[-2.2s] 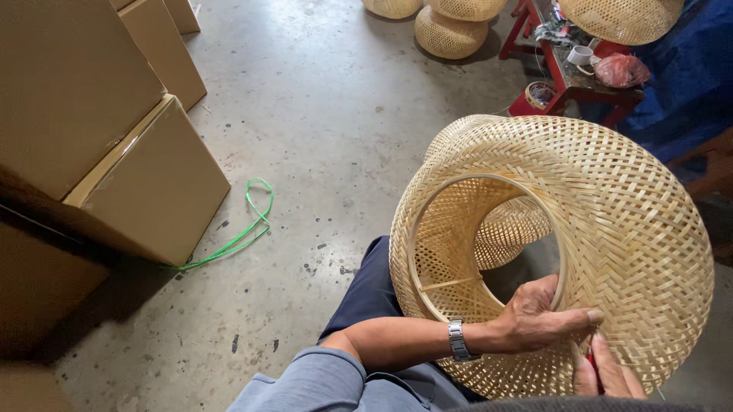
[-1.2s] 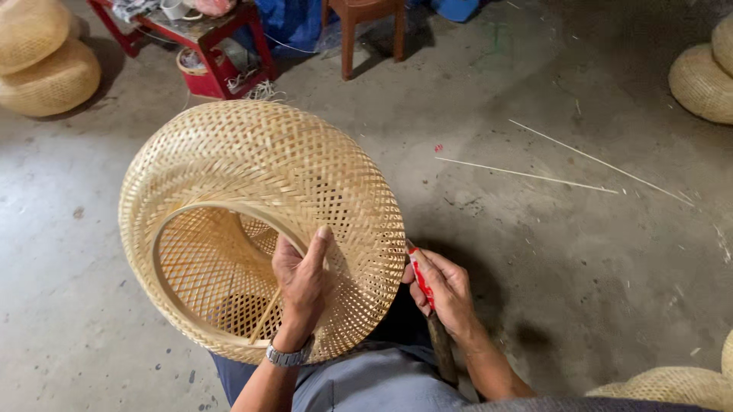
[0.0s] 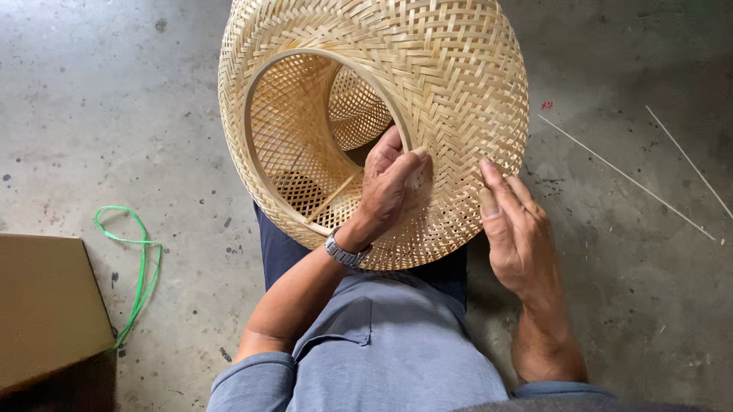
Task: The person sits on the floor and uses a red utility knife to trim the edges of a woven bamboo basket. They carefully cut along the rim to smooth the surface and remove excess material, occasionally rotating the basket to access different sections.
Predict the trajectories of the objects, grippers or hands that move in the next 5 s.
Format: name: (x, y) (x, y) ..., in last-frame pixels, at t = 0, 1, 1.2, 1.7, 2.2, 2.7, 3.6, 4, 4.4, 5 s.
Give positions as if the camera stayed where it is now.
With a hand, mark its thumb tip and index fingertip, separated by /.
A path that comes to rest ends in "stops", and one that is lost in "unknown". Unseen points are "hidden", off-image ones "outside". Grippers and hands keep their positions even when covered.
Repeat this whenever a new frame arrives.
round woven bamboo basket: (373, 118) (369, 119) (368, 120) (364, 123) (369, 122) (365, 122) (365, 122) (390, 119) (399, 124) (395, 110)
red utility knife with wooden-handled tool: (511, 222) (489, 193) (484, 193) (472, 193) (469, 188) (463, 181) (492, 191) (522, 179) (541, 169) (548, 159)
left hand: (421, 152)/(429, 129) (425, 155)/(427, 126) (423, 158)/(421, 121) (425, 144)/(421, 124) (432, 147)/(426, 129) (429, 147)/(426, 130) (426, 139)/(424, 124) (453, 143)/(450, 132) (462, 141)/(459, 130) (455, 129)/(453, 118)
right hand: (485, 196)/(485, 159) (461, 186)/(463, 155) (490, 185)/(483, 145) (461, 201)/(466, 176) (457, 196)/(462, 179) (458, 188)/(460, 175) (457, 196)/(460, 155) (485, 185)/(494, 159) (502, 163)/(511, 142) (525, 157)/(528, 131)

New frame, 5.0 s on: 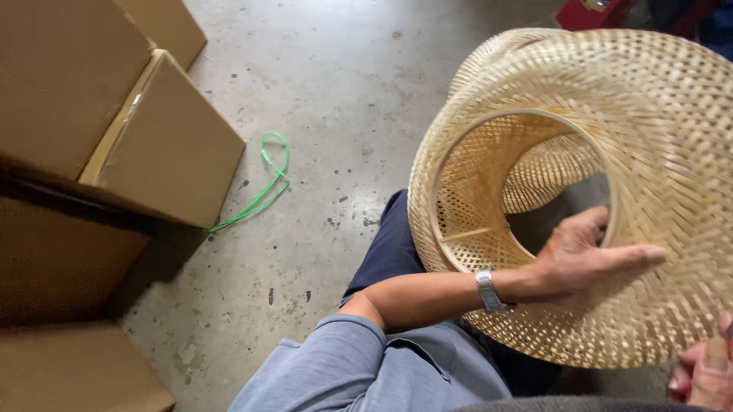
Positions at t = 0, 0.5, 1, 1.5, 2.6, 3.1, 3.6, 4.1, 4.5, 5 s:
round woven bamboo basket: (586, 200) (575, 187) (572, 186) (568, 185) (569, 185) (566, 184) (564, 184) (564, 188) (564, 198) (653, 242)
red utility knife with wooden-handled tool: (728, 340) (653, 312) (637, 294) (635, 291) (632, 304) (634, 302) (616, 295) (729, 320) (725, 351) outside
left hand: (647, 252)/(642, 239) (605, 224)/(617, 211) (610, 233)/(625, 217) (609, 233)/(620, 222) (607, 237)/(622, 216) (606, 239)/(621, 221) (604, 236)/(618, 218) (613, 244)/(616, 210) (596, 203)/(614, 205) (712, 284)/(714, 281)
right hand: (702, 322)/(716, 299) (633, 315)/(653, 284) (619, 300)/(635, 280) (622, 299)/(629, 281) (616, 311)/(635, 283) (619, 309)/(632, 281) (601, 302)/(624, 275) (702, 321)/(721, 296) (671, 307)/(730, 295) outside

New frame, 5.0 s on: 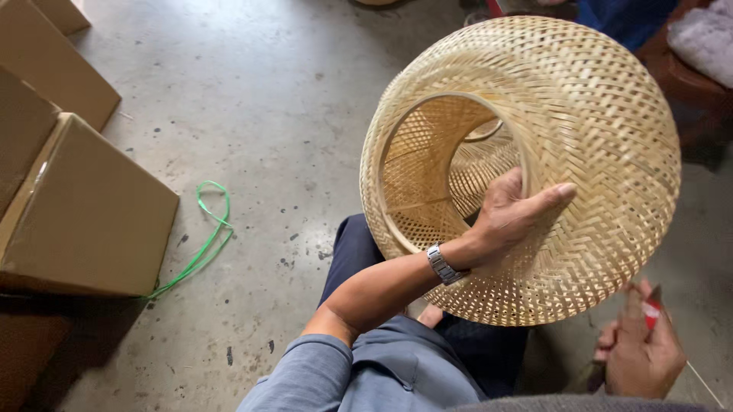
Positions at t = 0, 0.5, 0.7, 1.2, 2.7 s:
round woven bamboo basket: (520, 172) (623, 195) (644, 189) (594, 243) (540, 267)
red utility knife with wooden-handled tool: (651, 312) (566, 411) (553, 392) (573, 407) (535, 204)
left hand: (566, 190)/(568, 188) (697, 241)/(671, 242) (707, 222)/(668, 219) (598, 291)/(592, 284) (419, 229)/(419, 202)
right hand: (632, 302)/(633, 289) (582, 378)/(554, 365) (558, 359)/(537, 352) (578, 360)/(567, 361) (530, 211)/(546, 202)

